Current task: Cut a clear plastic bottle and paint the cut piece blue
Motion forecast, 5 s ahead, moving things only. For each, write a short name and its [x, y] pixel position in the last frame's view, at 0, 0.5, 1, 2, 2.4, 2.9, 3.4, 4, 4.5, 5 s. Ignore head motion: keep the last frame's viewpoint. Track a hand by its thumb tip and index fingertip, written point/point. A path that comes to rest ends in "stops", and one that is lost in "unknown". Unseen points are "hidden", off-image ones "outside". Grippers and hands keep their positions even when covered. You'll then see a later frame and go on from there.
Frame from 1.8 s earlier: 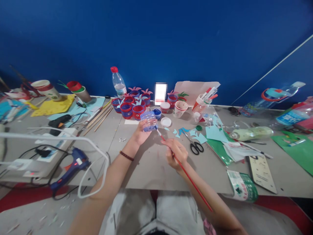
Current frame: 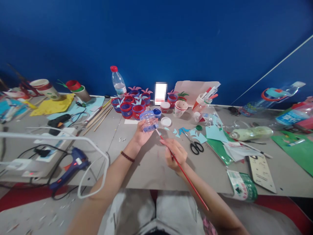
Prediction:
long red paintbrush: [180, 166] [182, 167] [184, 167] [188, 166] [187, 165] [179, 167] [180, 167] [181, 168] stops
right hand: [168, 149]/[161, 142] [170, 149]/[161, 143] [172, 148]/[163, 143] [174, 148]/[165, 145] [173, 147]/[164, 146] [169, 149]/[162, 147] stops

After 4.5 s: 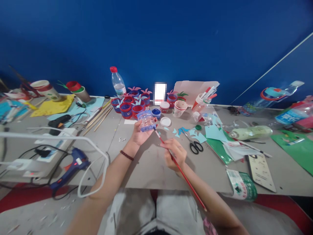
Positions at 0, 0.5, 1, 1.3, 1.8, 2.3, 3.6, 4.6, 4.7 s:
left hand: [142, 119]/[150, 118] [141, 119]/[150, 118] [139, 118]/[149, 118] [139, 118]/[150, 119] [140, 119]/[150, 119] [140, 118]/[151, 120] [144, 117]/[151, 117] [154, 123]/[153, 119] [155, 122]/[153, 119]

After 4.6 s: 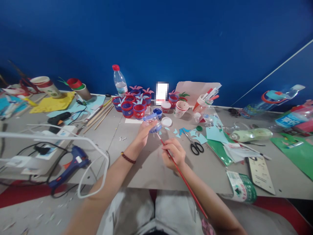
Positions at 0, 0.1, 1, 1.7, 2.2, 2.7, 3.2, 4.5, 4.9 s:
long red paintbrush: [179, 171] [180, 172] [182, 164] [178, 167] [179, 168] [184, 165] [181, 144] [190, 146] [184, 160]
left hand: [156, 122]/[155, 119] [156, 122]/[155, 118] [146, 116]/[152, 116] [140, 116]/[152, 118] [142, 118]/[153, 119] [142, 117]/[153, 119] [142, 118]/[155, 121] [144, 117]/[156, 120] [155, 119]/[155, 119]
right hand: [166, 149]/[161, 151] [167, 149]/[163, 150] [173, 145]/[170, 144] [167, 148]/[162, 147] [167, 149]/[163, 148] [170, 148]/[165, 147] [172, 138]/[171, 140] [178, 136]/[175, 138] [173, 140]/[168, 136]

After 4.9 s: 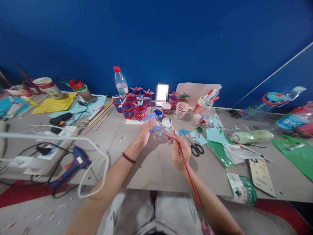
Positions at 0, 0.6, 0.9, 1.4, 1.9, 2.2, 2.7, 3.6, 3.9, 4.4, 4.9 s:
clear plastic bottle piece with blue edges: [153, 123] [165, 130] [167, 129] [169, 132] [165, 133] [158, 126] [156, 125] [153, 116] [151, 109] [154, 127] [157, 136]
long red paintbrush: [184, 161] [186, 152] [189, 149] [196, 149] [194, 148] [197, 151] [200, 153] [194, 125] [193, 126] stops
left hand: [155, 120]/[155, 120] [166, 133]/[167, 127] [163, 129]/[165, 127] [163, 127]/[162, 129] [163, 131]/[168, 129] [159, 123]/[160, 123] [157, 121]/[155, 122] [151, 111]/[152, 115] [144, 103]/[151, 105] [152, 121]/[155, 126] [160, 132]/[157, 134]
right hand: [173, 141]/[168, 137] [169, 135]/[175, 131] [176, 132]/[177, 130] [177, 132]/[177, 132] [174, 132]/[175, 132] [188, 130]/[181, 130] [180, 131]/[176, 130] [182, 123]/[181, 125] [183, 124]/[181, 126] [183, 126]/[182, 128] [185, 126]/[184, 128]

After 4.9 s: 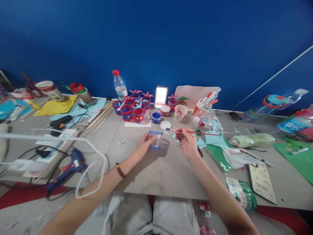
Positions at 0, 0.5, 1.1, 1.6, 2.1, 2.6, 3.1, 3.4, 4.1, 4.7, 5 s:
clear plastic bottle piece with blue edges: [156, 140] [156, 126] [155, 129] stops
long red paintbrush: [192, 132] [191, 133] [193, 135] [195, 135] [194, 137] [199, 136] [196, 143] [200, 139] [201, 153] [199, 154] [202, 150]
left hand: [158, 135]/[155, 137] [157, 123]/[156, 125] [155, 126]/[154, 128] [153, 124]/[152, 127] [155, 126]/[154, 128] [155, 125]/[154, 128] [158, 127]/[155, 127] stops
right hand: [183, 130]/[182, 131] [181, 131]/[180, 132] [174, 135]/[174, 136] [176, 133]/[175, 135] [173, 135]/[172, 136] [178, 133]/[178, 134] [171, 139]/[169, 140] [175, 136]/[174, 138] [172, 141]/[168, 141] [169, 142]/[166, 143] [174, 139]/[171, 140]

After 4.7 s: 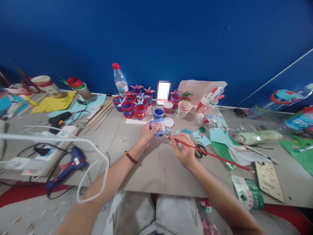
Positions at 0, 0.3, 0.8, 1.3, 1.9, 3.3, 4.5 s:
clear plastic bottle piece with blue edges: [158, 128] [158, 128] [158, 127] [158, 127] [158, 128] [164, 131] [162, 128]
long red paintbrush: [205, 152] [209, 147] [204, 143] [211, 155] [205, 158] [202, 146] [201, 151]
left hand: [161, 123]/[157, 124] [161, 123]/[157, 124] [161, 123]/[158, 124] [161, 124]/[157, 123] [162, 124]/[157, 124] [163, 129]/[164, 125] [162, 125]/[162, 125]
right hand: [173, 140]/[170, 140] [178, 136]/[175, 137] [175, 137]/[172, 139] [176, 140]/[173, 141] [175, 138]/[171, 139] [185, 130]/[180, 127] [183, 135]/[178, 131]

